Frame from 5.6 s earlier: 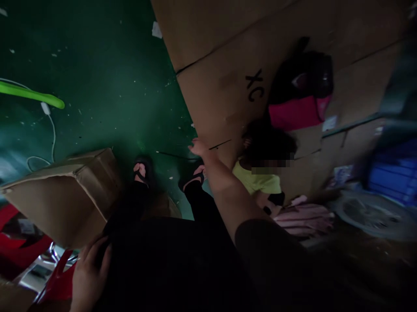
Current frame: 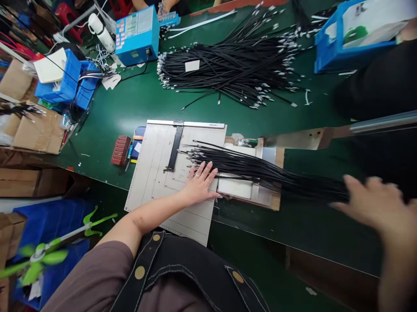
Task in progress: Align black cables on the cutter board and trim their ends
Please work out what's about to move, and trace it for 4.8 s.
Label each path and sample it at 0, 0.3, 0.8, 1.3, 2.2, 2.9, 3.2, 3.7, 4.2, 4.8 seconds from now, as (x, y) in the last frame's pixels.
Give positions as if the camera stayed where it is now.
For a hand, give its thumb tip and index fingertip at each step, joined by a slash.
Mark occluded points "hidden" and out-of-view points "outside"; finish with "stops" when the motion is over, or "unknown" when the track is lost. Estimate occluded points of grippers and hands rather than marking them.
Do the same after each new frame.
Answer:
bundle of black cables: (293, 180) (291, 181) (282, 178) (276, 178) (275, 180) (277, 176) (278, 176) (280, 175) (287, 176) (279, 176)
left hand: (219, 195)/(215, 169) (214, 198)/(209, 173) (190, 183)/(186, 163) (189, 182)/(185, 161) (188, 176)/(186, 156) (183, 167)/(181, 150) (190, 170)/(188, 153) (185, 174)/(184, 155) (191, 169)/(188, 151) (189, 165)/(186, 147)
right hand: (328, 178)/(332, 175) (208, 174)/(210, 160) (199, 168)/(209, 155) (194, 168)/(204, 158) (191, 171)/(199, 161) (178, 163)/(182, 152) (197, 160)/(203, 150) (190, 159)/(195, 149) (206, 159)/(217, 149) (200, 158)/(208, 149)

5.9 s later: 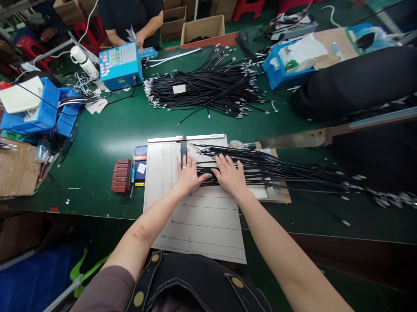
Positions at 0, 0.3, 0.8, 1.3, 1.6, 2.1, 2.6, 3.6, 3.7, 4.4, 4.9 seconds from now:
bundle of black cables: (290, 172) (292, 172) (294, 172) (291, 172) (289, 172) (292, 172) (287, 170) (278, 168) (278, 168) (272, 168) (275, 170)
left hand: (209, 172)/(196, 157) (193, 150)/(198, 150) (200, 163)/(199, 159) (199, 169)/(194, 159) (211, 175)/(201, 159) (200, 164)/(194, 151) (220, 170)/(210, 155) (195, 158)/(188, 147) (199, 154)/(192, 142) (198, 156)/(191, 144) (207, 167)/(197, 152)
right hand: (215, 168)/(216, 158) (221, 165)/(221, 156) (219, 169)/(221, 159) (194, 168)/(193, 158) (218, 165)/(222, 154) (194, 166)/(192, 156) (213, 159)/(213, 151) (194, 161)/(189, 150) (198, 155)/(197, 145) (196, 158)/(194, 147) (228, 167)/(233, 155)

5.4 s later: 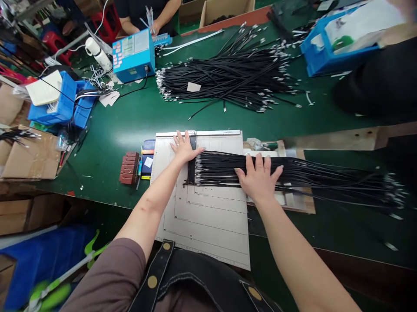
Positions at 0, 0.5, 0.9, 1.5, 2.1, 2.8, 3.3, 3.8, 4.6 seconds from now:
left hand: (202, 149)/(186, 131) (199, 161)/(188, 138) (198, 165)/(188, 138) (201, 167)/(187, 142) (204, 167)/(189, 142) (200, 169)/(194, 143) (196, 171)/(189, 145) (202, 167)/(197, 146) (205, 167)/(198, 147)

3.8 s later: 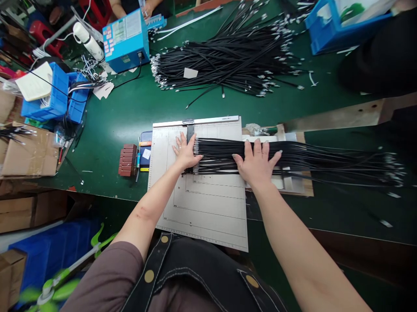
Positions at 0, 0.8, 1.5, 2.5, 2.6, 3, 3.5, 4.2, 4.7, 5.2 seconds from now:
left hand: (200, 156)/(195, 135) (203, 155)/(195, 136) (194, 159)/(190, 131) (202, 168)/(189, 143) (203, 163)/(189, 141) (200, 169)/(189, 143) (195, 168)/(185, 143) (197, 168)/(185, 145) (199, 169)/(186, 147) (201, 175)/(187, 150)

